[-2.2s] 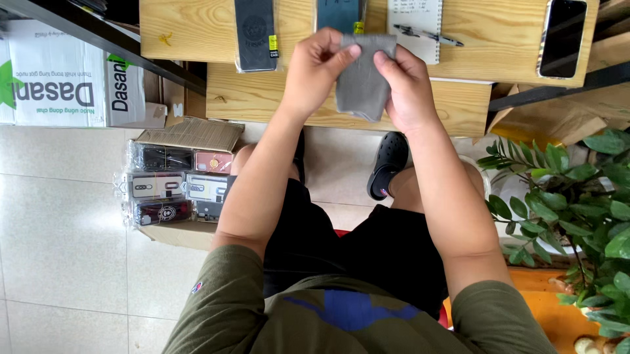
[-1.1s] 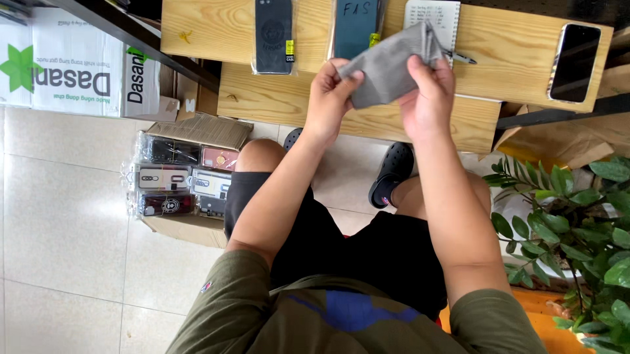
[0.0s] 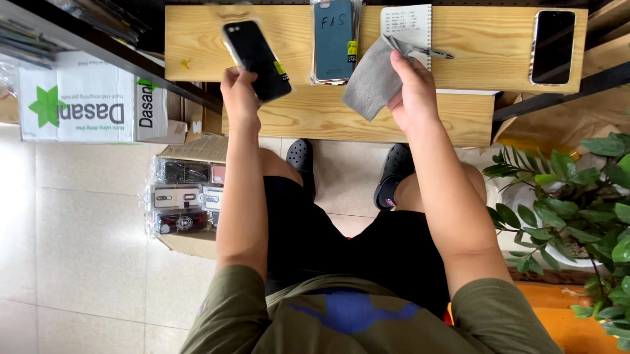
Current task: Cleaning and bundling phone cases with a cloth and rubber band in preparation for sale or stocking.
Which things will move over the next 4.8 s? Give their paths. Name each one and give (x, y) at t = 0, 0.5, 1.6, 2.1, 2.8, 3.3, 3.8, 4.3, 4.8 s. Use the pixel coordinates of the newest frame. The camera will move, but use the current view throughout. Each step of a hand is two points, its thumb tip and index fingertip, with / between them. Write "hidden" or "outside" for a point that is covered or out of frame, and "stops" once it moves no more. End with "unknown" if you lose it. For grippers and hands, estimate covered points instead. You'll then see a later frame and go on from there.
gray cleaning cloth: (376, 77) (350, 83) (345, 78) (312, 115) (395, 62) (357, 65) (338, 101) (348, 58) (319, 97)
black phone case in clear plastic bag: (257, 61) (354, 60) (336, 93) (308, 64) (337, 74) (325, 71) (293, 57) (338, 89) (323, 61)
left hand: (252, 80)/(245, 78) (339, 95)/(334, 86) (312, 84)/(344, 84) (289, 72)/(297, 47) (331, 84)/(341, 58) (311, 72)/(319, 48) (276, 51)/(279, 30) (343, 85)/(349, 60) (273, 69)/(321, 52)
right hand: (391, 53)/(394, 56) (343, 88)/(350, 75) (336, 90)/(332, 72) (309, 128)/(294, 119) (410, 55)/(402, 53) (356, 84)/(362, 57) (340, 97)/(336, 105) (360, 73)/(356, 49) (324, 109)/(309, 94)

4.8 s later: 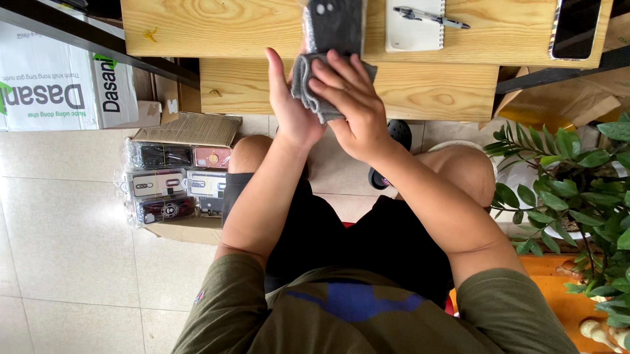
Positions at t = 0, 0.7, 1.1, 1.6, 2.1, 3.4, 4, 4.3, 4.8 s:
gray cleaning cloth: (323, 84) (319, 101) (346, 82) (395, 38) (351, 76) (392, 47) (395, 45) (365, 75) (409, 45)
black phone case in clear plastic bag: (335, 44) (309, 42) (268, 34) (317, 37) (297, 31) (321, 41) (323, 41) (307, 36) (357, 83)
left hand: (266, 50)/(327, 28) (295, 47)/(294, 29) (239, 25)/(232, 3) (325, 51)/(315, 31) (300, 40)/(291, 12) (331, 54)/(321, 32) (332, 55)/(323, 34) (315, 47)/(303, 22) (333, 100)/(343, 30)
right hand: (329, 98)/(311, 80) (322, 112)/(299, 104) (360, 81)/(353, 89) (397, 41)/(392, 25) (345, 82)/(349, 63) (386, 53)/(381, 46) (390, 49)/(386, 42) (362, 67)/(358, 65) (393, 41)/(394, 29)

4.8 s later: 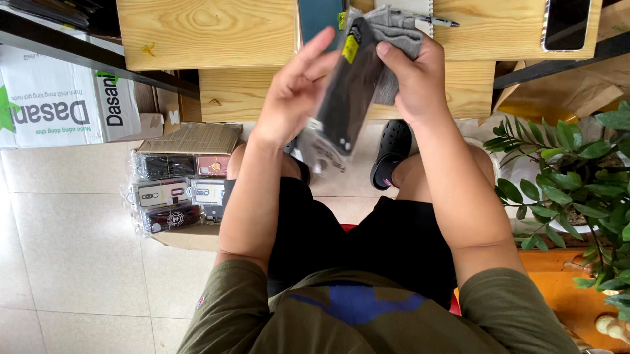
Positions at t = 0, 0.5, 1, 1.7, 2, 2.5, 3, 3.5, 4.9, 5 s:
gray cleaning cloth: (396, 47) (392, 42) (357, 49) (362, 53) (375, 36) (322, 85) (339, 59) (319, 87) (358, 57) (365, 57)
black phone case in clear plastic bag: (348, 87) (325, 87) (323, 71) (284, 51) (329, 77) (262, 52) (339, 105) (313, 67) (322, 91) (320, 88)
left hand: (324, 105)/(328, 36) (324, 68)/(317, 59) (316, 56)/(306, 34) (273, 36)/(264, 24) (324, 61)/(321, 40) (242, 35)/(233, 19) (333, 81)/(338, 71) (295, 58)/(296, 44) (316, 64)/(325, 52) (310, 60)/(317, 45)
right hand: (379, 44)/(380, 32) (400, 29)/(397, 34) (348, 67)/(348, 48) (364, 56)/(359, 45) (370, 45)/(381, 18) (328, 99)/(320, 82) (331, 67)/(326, 48) (306, 106)/(287, 102) (361, 64)/(354, 44) (368, 62)/(362, 45)

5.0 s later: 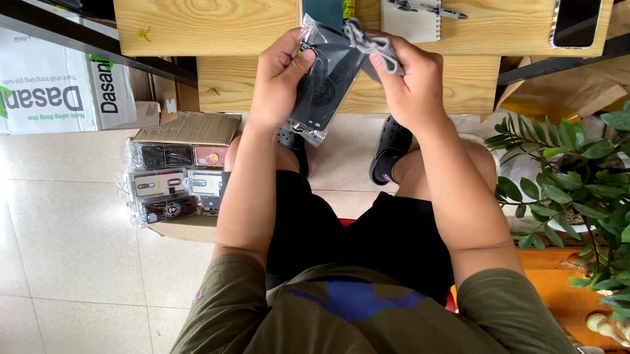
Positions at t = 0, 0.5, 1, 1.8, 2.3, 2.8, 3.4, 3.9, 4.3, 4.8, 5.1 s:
gray cleaning cloth: (372, 49) (375, 51) (381, 52) (359, 80) (342, 91) (334, 94) (424, 22) (314, 104) (364, 45) (409, 29) (336, 82)
black phone case in clear plastic bag: (325, 81) (332, 85) (322, 78) (334, 40) (323, 44) (354, 41) (371, 67) (329, 42) (357, 79) (325, 51) (301, 41)
left hand: (315, 51)/(323, 35) (326, 59)/(332, 52) (310, 50)/(317, 38) (298, 49)/(343, 37) (283, 40)/(337, 22) (298, 62)/(362, 51) (347, 98)/(365, 42) (279, 60)/(326, 56) (341, 86)/(362, 38) (319, 66)/(314, 28) (299, 53)/(293, 22)
right hand: (375, 54)/(370, 36) (372, 55)/(366, 40) (381, 48)/(377, 36) (349, 96)/(357, 78) (347, 86)/(351, 73) (339, 92)/(331, 76) (420, 8)/outside (306, 114)/(294, 104) (365, 49)/(366, 23) (406, 32)/(415, 4) (335, 87)/(337, 66)

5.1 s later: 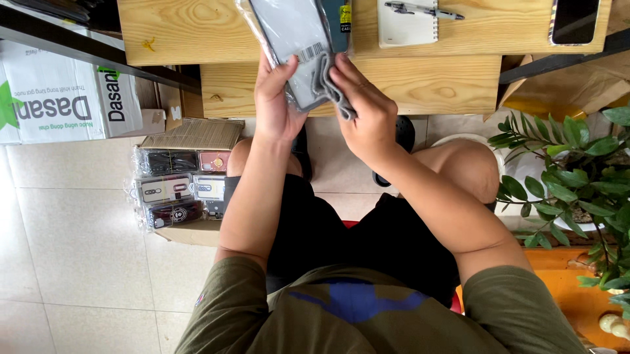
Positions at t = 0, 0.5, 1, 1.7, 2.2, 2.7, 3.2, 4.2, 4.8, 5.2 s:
gray cleaning cloth: (332, 87) (401, 38) (313, 109) (347, 57) (336, 65) (341, 66) (377, 42) (407, 30) (329, 68) (342, 67)
black phone case in clear plastic bag: (297, 47) (359, 81) (325, 46) (353, 98) (331, 106) (323, 90) (337, 73) (338, 99) (348, 119) (345, 119)
left hand: (296, 59)/(289, 29) (356, 99)/(359, 60) (299, 54)/(314, 32) (355, 96)/(357, 50) (346, 86)/(335, 91) (335, 85)/(329, 100) (339, 88)/(344, 46) (343, 95)/(350, 38) (332, 90)/(342, 70) (327, 71)/(332, 56)
right hand: (331, 91)/(332, 71) (396, 43)/(409, 15) (308, 112)/(314, 100) (342, 73)/(349, 34) (342, 70)/(335, 49) (345, 76)/(337, 58) (382, 56)/(386, 25) (410, 36)/(403, 25) (323, 87)/(326, 44) outside

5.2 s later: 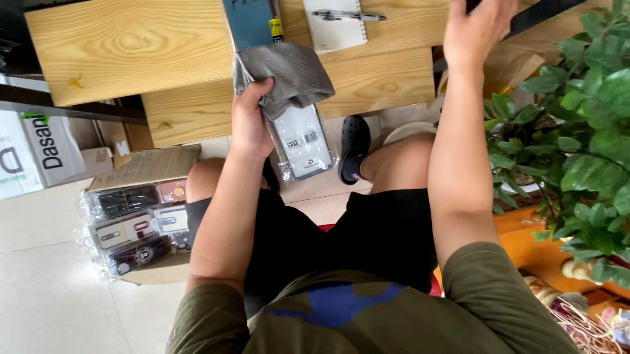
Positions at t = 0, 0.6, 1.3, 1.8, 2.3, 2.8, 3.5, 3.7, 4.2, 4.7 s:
gray cleaning cloth: (283, 77) (276, 76) (275, 74) (261, 63) (316, 39) (293, 31) (312, 57) (324, 53) (262, 125) (270, 73)
black phone case in clear plastic bag: (297, 126) (291, 126) (291, 124) (287, 120) (289, 123) (289, 123) (290, 109) (291, 106) (243, 74) (289, 120)
left hand: (269, 83)/(272, 67) (263, 82)/(265, 64) (266, 80)/(265, 62) (262, 90)/(269, 73) (286, 110)/(284, 53) (284, 111)/(277, 49) (253, 64)/(292, 60) (276, 74)/(291, 67) (199, 55)/(243, 38) (241, 77)/(276, 55)
right hand: outside (452, 7)/outside outside (265, 105)/(256, 55) (326, 41)/(322, 44) (310, 39)/(301, 40) (331, 35)/(321, 27) (332, 34)/(331, 27) (281, 132)/(248, 131) (279, 84)/(267, 56)

